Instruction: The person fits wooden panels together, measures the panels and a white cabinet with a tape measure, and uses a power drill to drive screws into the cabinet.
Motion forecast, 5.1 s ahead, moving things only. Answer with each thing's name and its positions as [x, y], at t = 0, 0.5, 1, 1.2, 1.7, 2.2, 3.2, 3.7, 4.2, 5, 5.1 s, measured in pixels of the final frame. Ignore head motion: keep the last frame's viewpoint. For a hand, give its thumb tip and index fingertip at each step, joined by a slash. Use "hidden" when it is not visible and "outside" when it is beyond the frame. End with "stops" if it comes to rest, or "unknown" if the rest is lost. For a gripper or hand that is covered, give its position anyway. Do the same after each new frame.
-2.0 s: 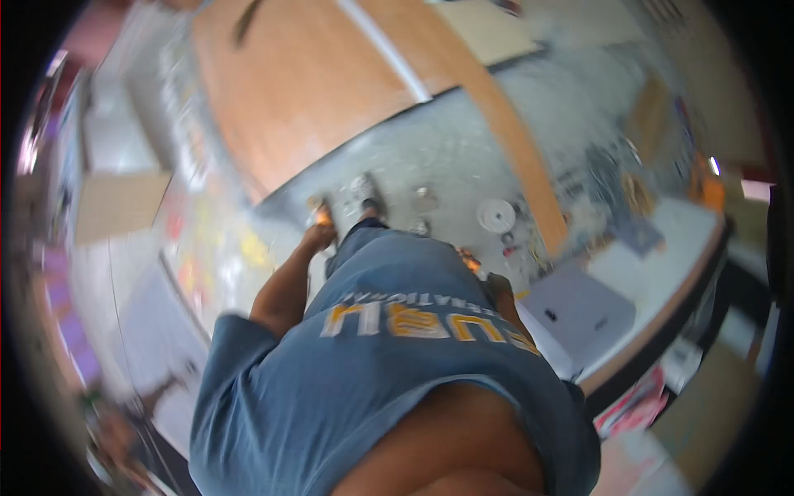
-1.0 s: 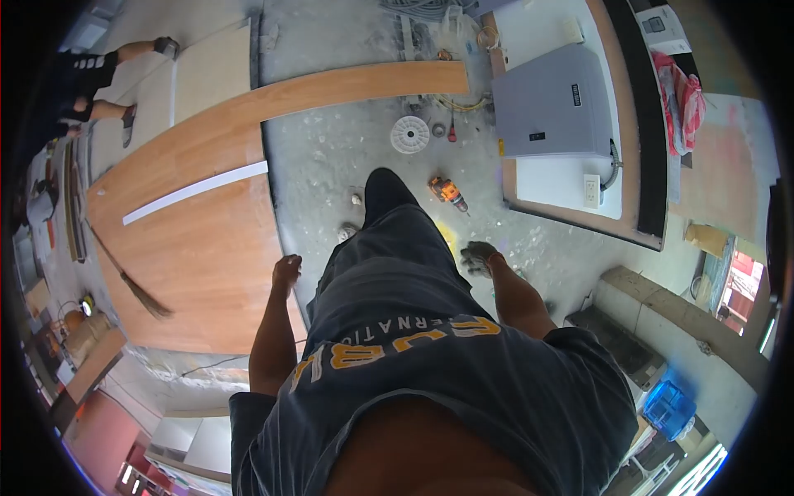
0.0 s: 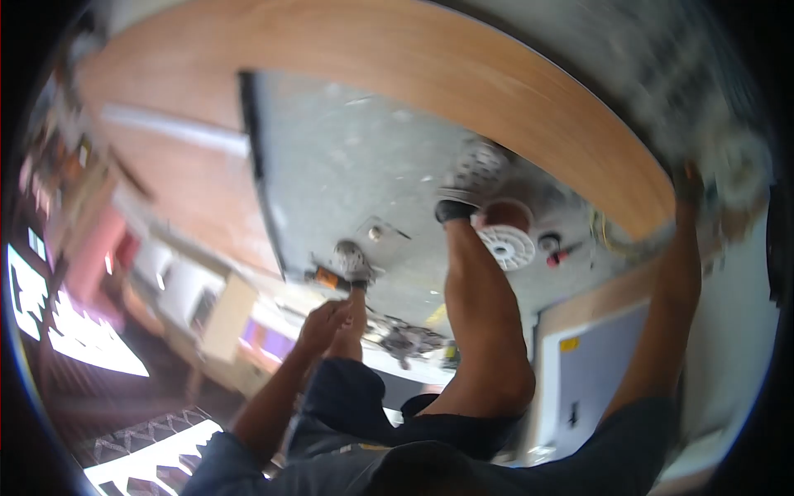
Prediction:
orange tape measure with yellow blade: [689, 174] [512, 319] [284, 429] [277, 431] [226, 422] [200, 368] [197, 238] [220, 177] [221, 165] stops
left hand: [342, 312]/[347, 308] [292, 429]/[306, 415] [258, 442]/[260, 439] [253, 441]/[254, 439] [228, 423]/[226, 423] [232, 341]/[232, 338] [220, 318]/[223, 310] [217, 289]/[222, 282] stops
right hand: [675, 165]/[684, 157] [363, 410]/[377, 399] [257, 452]/[250, 442] [255, 452]/[251, 440] [223, 439]/[219, 423] [203, 383]/[201, 370] [200, 259]/[198, 250] [208, 208]/[209, 195] [206, 198]/[209, 187] stops

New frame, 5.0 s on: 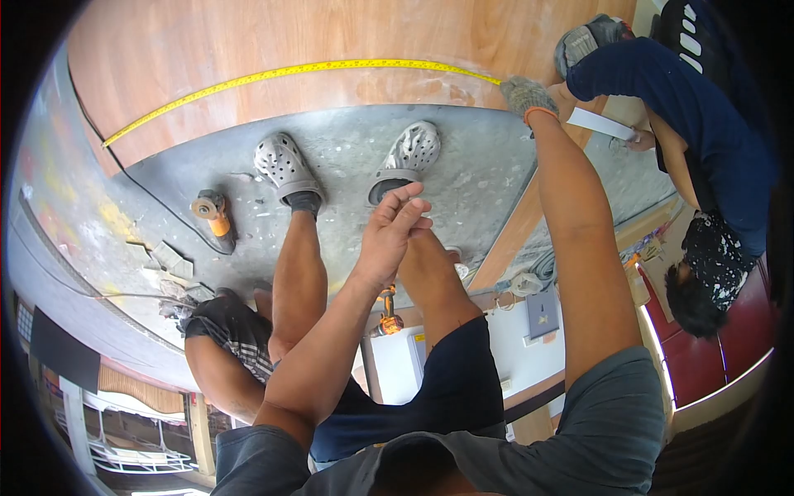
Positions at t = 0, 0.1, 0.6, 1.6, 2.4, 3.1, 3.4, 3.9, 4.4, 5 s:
orange tape measure with yellow blade: [510, 87] [511, 85] [430, 263] outside outside hidden hidden hidden hidden hidden
left hand: [419, 200]/[422, 189] [417, 201]/[420, 190] [282, 256]/[290, 241] outside outside unknown
right hand: [506, 85]/[512, 85] [507, 84]/[512, 83] [415, 269]/[415, 247] outside/[519, 495] outside unknown

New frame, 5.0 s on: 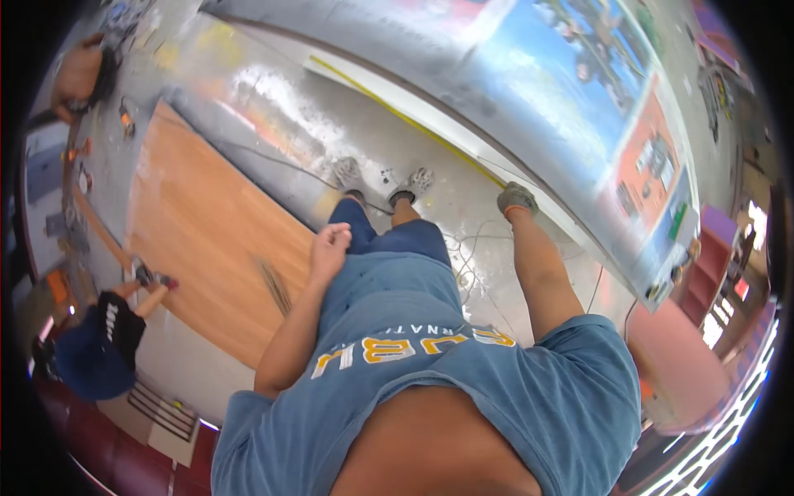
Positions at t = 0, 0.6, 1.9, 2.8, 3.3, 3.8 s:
orange tape measure with yellow blade: [510, 192] [479, 155] [477, 146] [480, 161] [505, 230] [499, 245]
left hand: [346, 229]/[348, 226] [421, 197]/[423, 196] [433, 187]/[437, 186] [432, 191]/[437, 190] [426, 191]/[431, 190] [423, 187]/[431, 188]
right hand: [506, 197]/[508, 193] [477, 158]/[480, 157] [478, 148]/[480, 147] [478, 163]/[482, 161] [500, 230]/[501, 228] [494, 246]/[494, 245]

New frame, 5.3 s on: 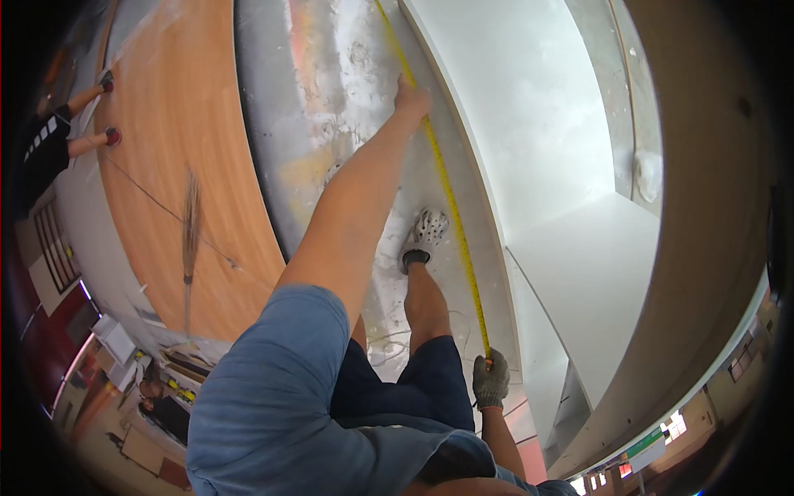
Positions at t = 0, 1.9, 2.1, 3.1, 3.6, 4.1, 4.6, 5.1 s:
orange tape measure with yellow blade: [489, 365] hidden hidden [516, 250] [518, 249] [466, 243] [436, 261] [444, 418]

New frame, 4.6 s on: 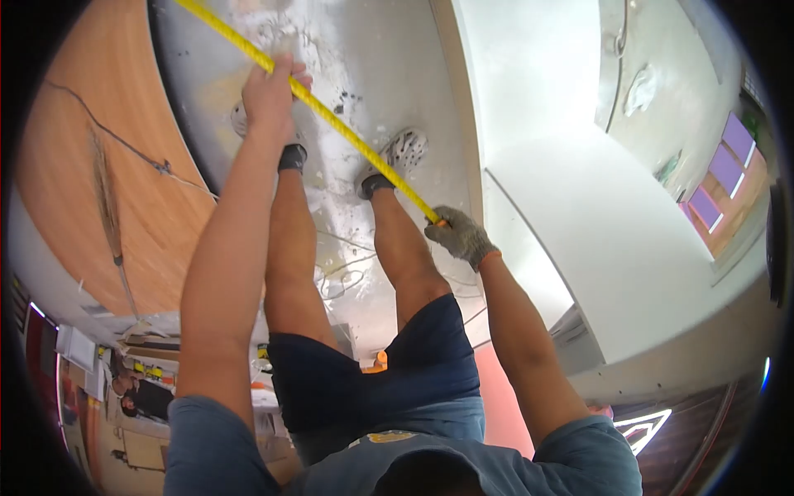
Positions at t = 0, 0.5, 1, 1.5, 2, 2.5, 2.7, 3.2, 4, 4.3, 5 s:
orange tape measure with yellow blade: [440, 223] [509, 434] hidden hidden hidden hidden hidden hidden hidden hidden hidden
left hand: [287, 55]/[289, 59] [185, 164]/[226, 135] unknown
right hand: [429, 233]/[431, 220] [506, 416]/[499, 403] unknown

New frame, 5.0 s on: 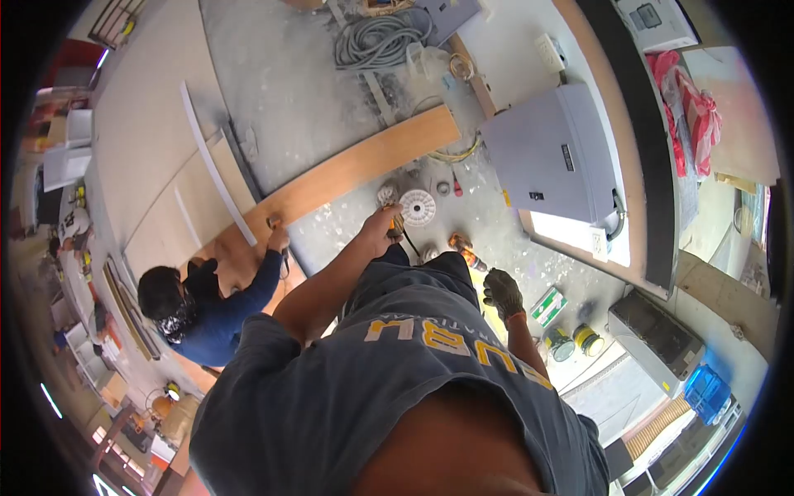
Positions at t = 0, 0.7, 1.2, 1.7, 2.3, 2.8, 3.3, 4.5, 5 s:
orange tape measure with yellow blade: [395, 224] [391, 108] [401, 62] stops
long narrow wooden panel: [341, 171] [341, 171] [341, 171] [400, 165] [411, 174] [408, 170] [405, 169] [402, 175] [402, 180]
blue and orange pliers bunch: hidden hidden hidden hidden [428, 96] [436, 96] [443, 83] [438, 91] [438, 91]
left hand: [399, 204]/[397, 206] [413, 106]/[392, 100] [403, 69]/[398, 62] [405, 77]/[407, 68] [414, 102]/[415, 99] [422, 96]/[433, 93] [436, 86]/[434, 85] [434, 98]/[432, 107] [430, 99]/[427, 109]
right hand: [490, 276]/[486, 276] [519, 213]/[515, 210] [455, 116]/[454, 116] [447, 104]/[450, 104] [452, 103]/[454, 101] [451, 104]/[452, 101] [450, 102]/[451, 101] [456, 92]/[452, 96] [446, 107]/[451, 116]

